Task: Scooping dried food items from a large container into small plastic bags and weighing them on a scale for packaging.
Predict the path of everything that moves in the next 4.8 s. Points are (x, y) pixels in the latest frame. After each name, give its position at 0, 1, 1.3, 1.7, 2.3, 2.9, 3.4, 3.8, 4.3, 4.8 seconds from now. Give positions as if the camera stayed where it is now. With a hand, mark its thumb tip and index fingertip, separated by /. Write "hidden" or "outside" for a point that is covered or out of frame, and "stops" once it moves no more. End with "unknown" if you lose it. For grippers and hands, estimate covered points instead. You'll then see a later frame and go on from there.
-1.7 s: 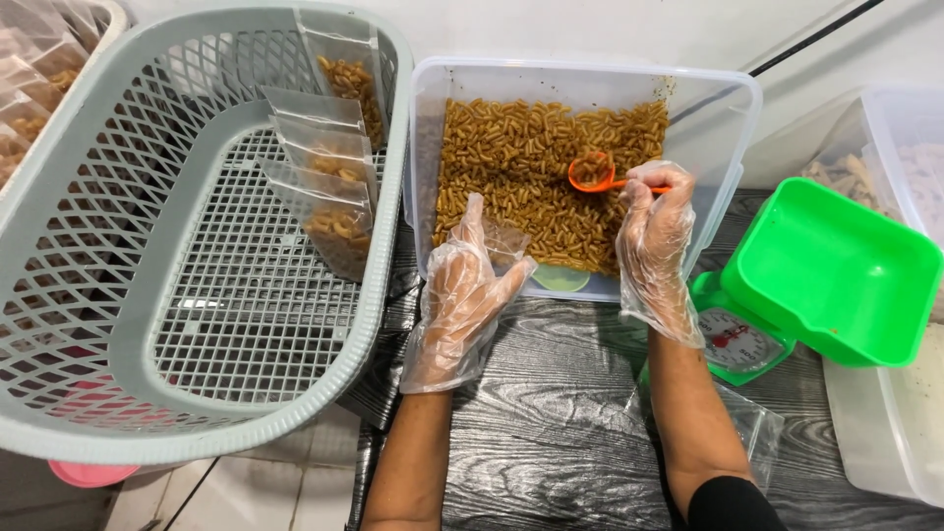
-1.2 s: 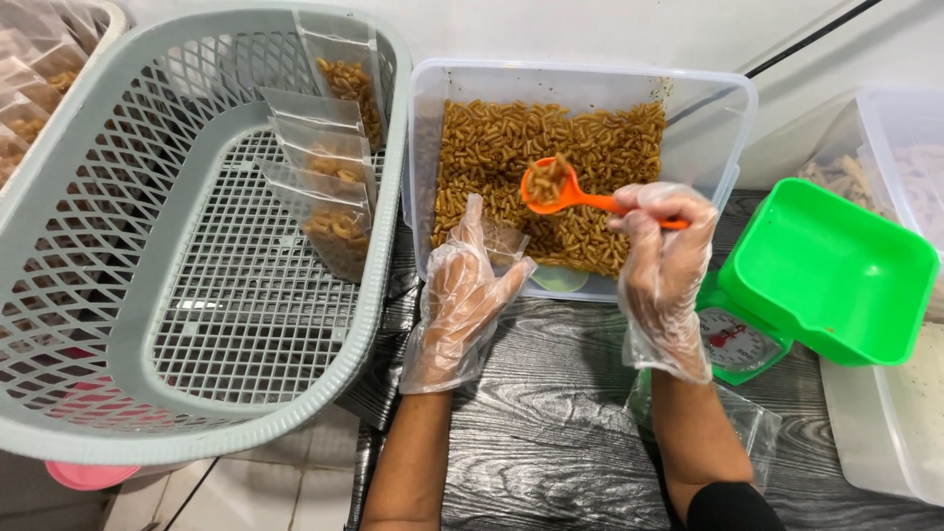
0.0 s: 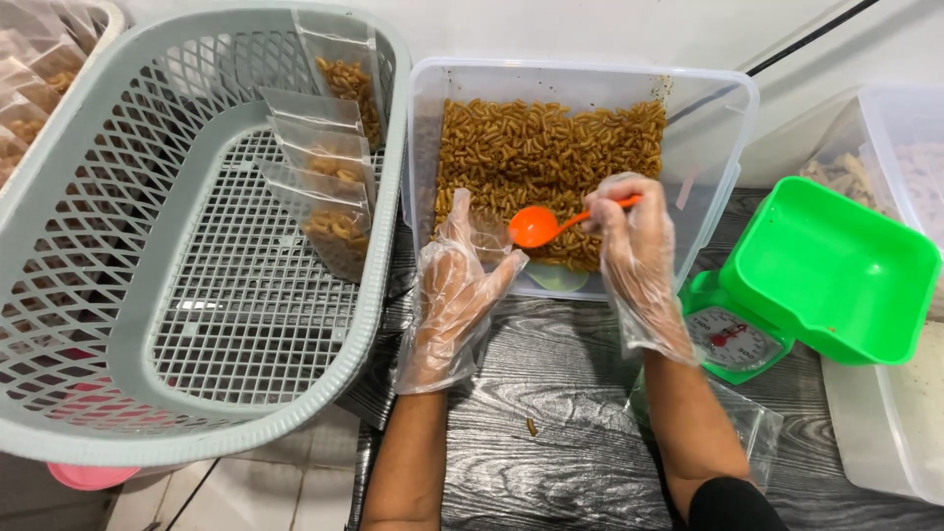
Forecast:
orange plastic scoop: (559, 229) (599, 172) (581, 181) (525, 204) (540, 239) (589, 203) (594, 182) (540, 207) (556, 191) (514, 237)
right hand: (600, 196)/(609, 196) (646, 171)/(652, 177) (638, 197)/(651, 197) (570, 264)/(574, 267) (596, 193)/(606, 194) (646, 174)/(656, 178) (645, 174)/(654, 179) (572, 242)/(576, 246) (606, 245)/(604, 245) (574, 197)/(583, 199)

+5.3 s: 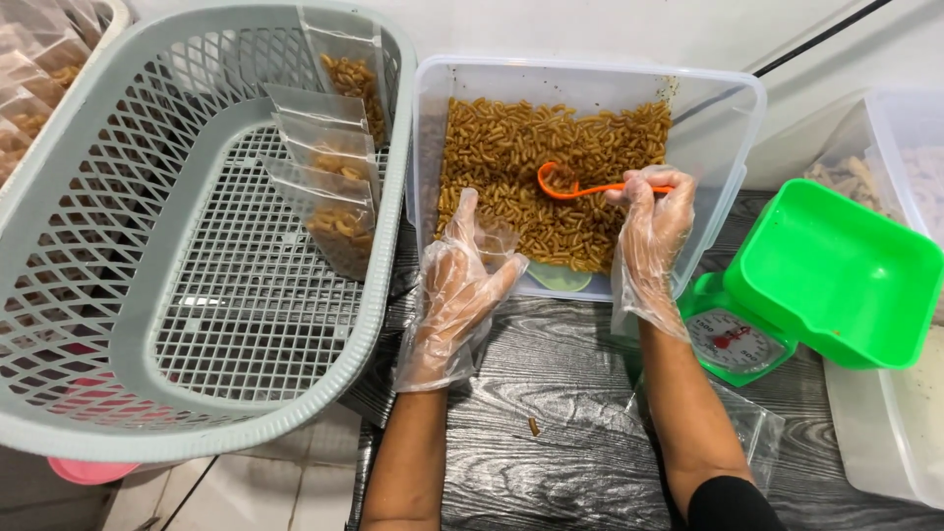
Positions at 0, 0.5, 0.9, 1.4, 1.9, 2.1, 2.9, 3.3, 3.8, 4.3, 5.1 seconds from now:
orange plastic scoop: (578, 192) (571, 195) (522, 203) (578, 206) (545, 240) (569, 227) (598, 181) (530, 209) (572, 206) (557, 222) (593, 240)
small clear plastic bag of snacks: (494, 255) (498, 256) (499, 253) (486, 253) (481, 316) (484, 310) (497, 258) (496, 254) (493, 301) (482, 366) (503, 343)
left hand: (521, 257)/(472, 186) (522, 264)/(476, 193) (524, 262)/(472, 190) (513, 256)/(463, 188) (475, 263)/(472, 185) (494, 273)/(473, 189) (531, 267)/(477, 187) (532, 270)/(485, 193) (505, 278)/(443, 181) (471, 338)/(452, 235) (537, 346)/(472, 288)
right hand: (638, 174)/(649, 181) (635, 205)/(650, 208) (559, 268)/(557, 277) (638, 202)/(648, 199) (607, 193)/(615, 192) (638, 182)/(647, 185) (653, 196)/(665, 193) (570, 281)/(580, 285) (615, 194)/(624, 198) (607, 235)/(609, 226) (649, 242)/(650, 243)

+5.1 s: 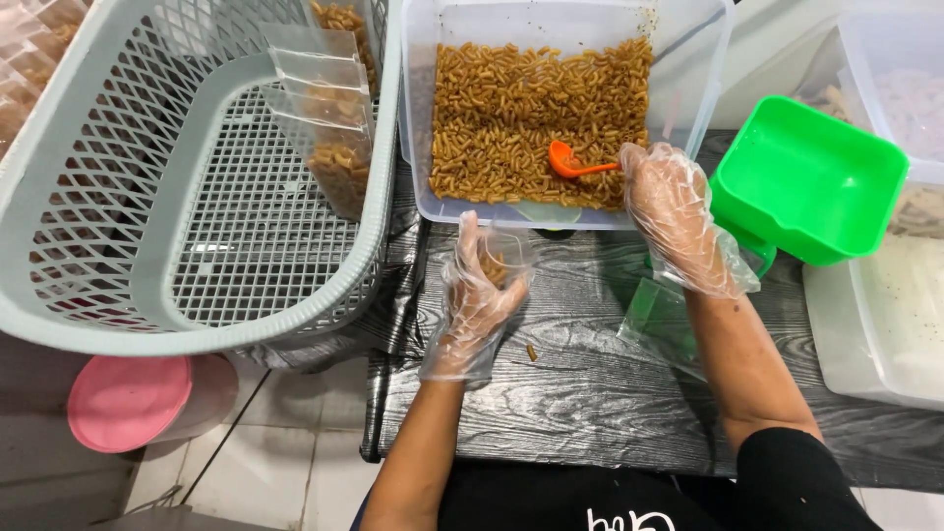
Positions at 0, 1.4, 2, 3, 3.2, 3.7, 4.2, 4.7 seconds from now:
orange plastic scoop: (578, 170) (600, 134) (540, 194) (564, 155) (558, 149) (561, 162) stops
small clear plastic bag of snacks: (497, 265) (484, 252) (480, 252) (479, 250) (482, 250) (480, 253) (493, 254) (486, 257)
left hand: (530, 270)/(466, 213) (514, 259)/(445, 214) (509, 257)/(442, 212) (509, 254)/(438, 212) (510, 258)/(441, 217) (515, 259)/(443, 220) (519, 263)/(452, 217) (520, 260)/(454, 220)
right hand: (632, 170)/(634, 173) (617, 126)/(619, 127) (567, 211)/(564, 205) (586, 168)/(587, 164) (582, 180)/(578, 171) (546, 276)/(545, 269) (542, 358)/(535, 352) (506, 243)/(498, 234)

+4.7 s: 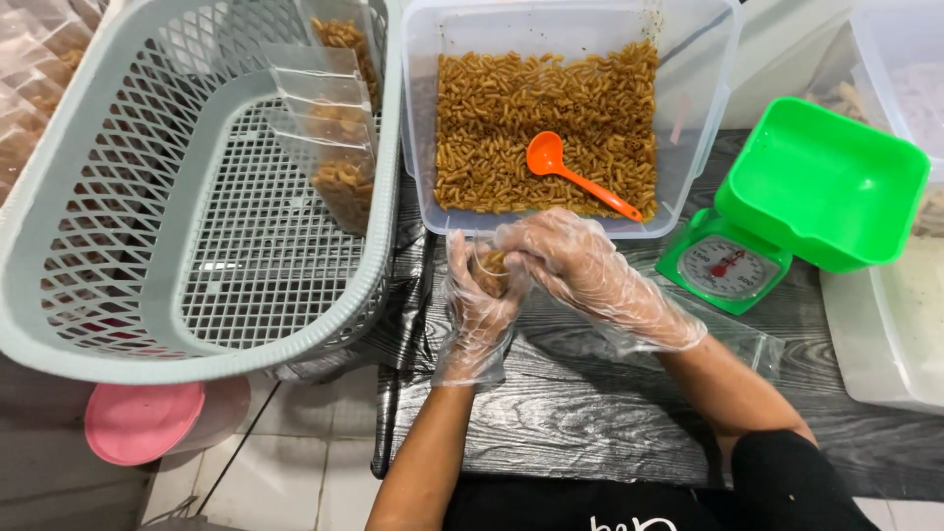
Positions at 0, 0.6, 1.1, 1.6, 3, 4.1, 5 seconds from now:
small clear plastic bag of snacks: (491, 268) (553, 246) (571, 235) (571, 233) (562, 236) (550, 256) (548, 277)
left hand: (526, 270)/(458, 232) (517, 262)/(504, 236) (527, 268)/(516, 261) (527, 266)/(517, 268) (513, 269)/(508, 270) (527, 278)/(511, 259) (574, 315)/(550, 255)
right hand: (511, 256)/(503, 247) (577, 230)/(584, 239) (610, 207)/(612, 214) (618, 198)/(616, 203) (614, 212)/(610, 210) (593, 240)/(587, 241) (562, 266)/(560, 264)

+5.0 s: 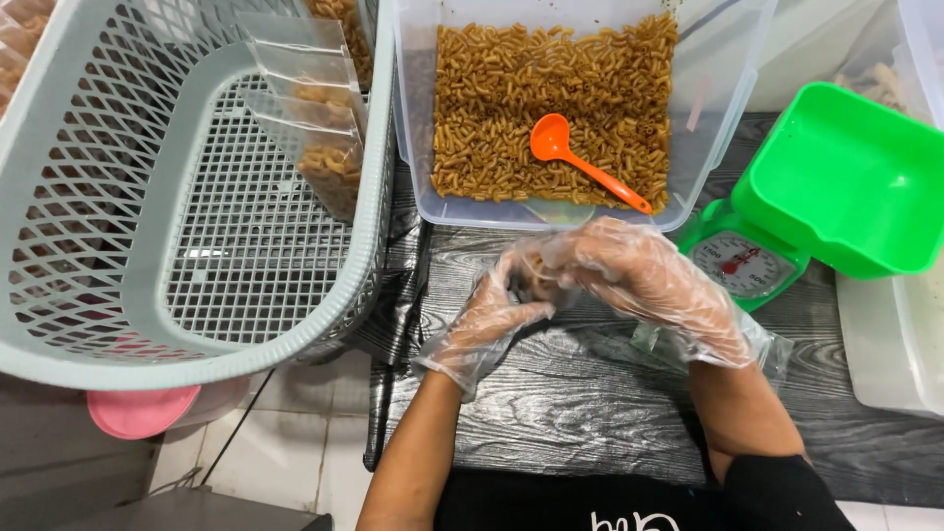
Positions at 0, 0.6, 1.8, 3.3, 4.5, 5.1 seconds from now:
small clear plastic bag of snacks: (543, 276) (555, 278) (574, 253) (574, 245) (576, 271) (582, 273)
left hand: (571, 314)/(547, 249) (552, 316)/(549, 256) (530, 268)/(522, 252) (543, 287)/(516, 233) (563, 305)/(547, 258) (563, 305)/(563, 271)
right hand: (557, 269)/(554, 268) (612, 253)/(573, 257) (622, 206)/(622, 198) (620, 182)/(622, 190) (587, 241)/(590, 246) (642, 269)/(636, 220)

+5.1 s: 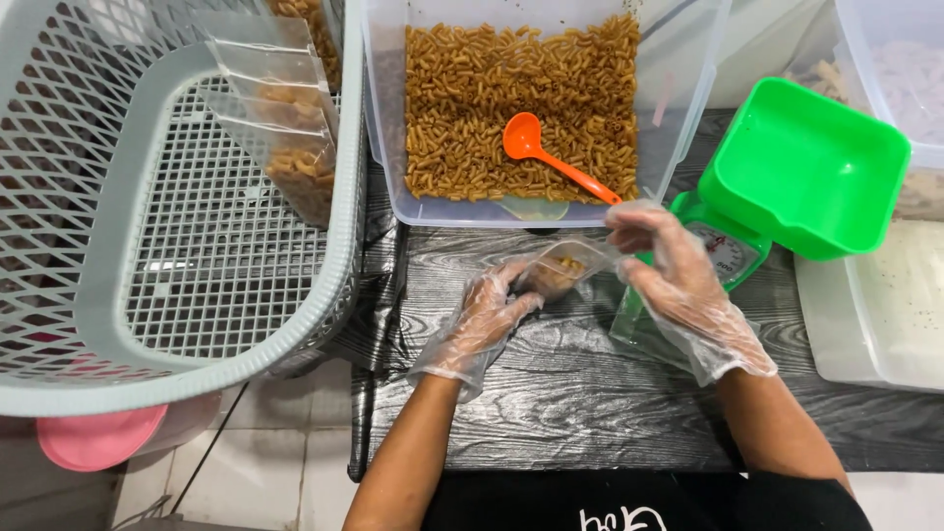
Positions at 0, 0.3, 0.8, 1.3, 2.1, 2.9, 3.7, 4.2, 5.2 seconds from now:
small clear plastic bag of snacks: (562, 270) (565, 271) (661, 253) (863, 116) (851, 135) (851, 135) (851, 135) (914, 118) (545, 325)
left hand: (544, 302)/(543, 269) (528, 285)/(532, 273) (607, 262)/(607, 253) (785, 117)/(767, 126) (737, 134)/(742, 101) (567, 289)/(571, 283) (559, 286)/(566, 277) (560, 282)/(567, 271) (545, 301)/(579, 278)
right hand: (620, 263)/(612, 215) (556, 301)/(551, 250) (649, 280)/(655, 215) (902, 135)/(890, 102) (919, 148)/outside (556, 335)/(555, 339) (932, 101)/outside outside (562, 279)/(533, 275)

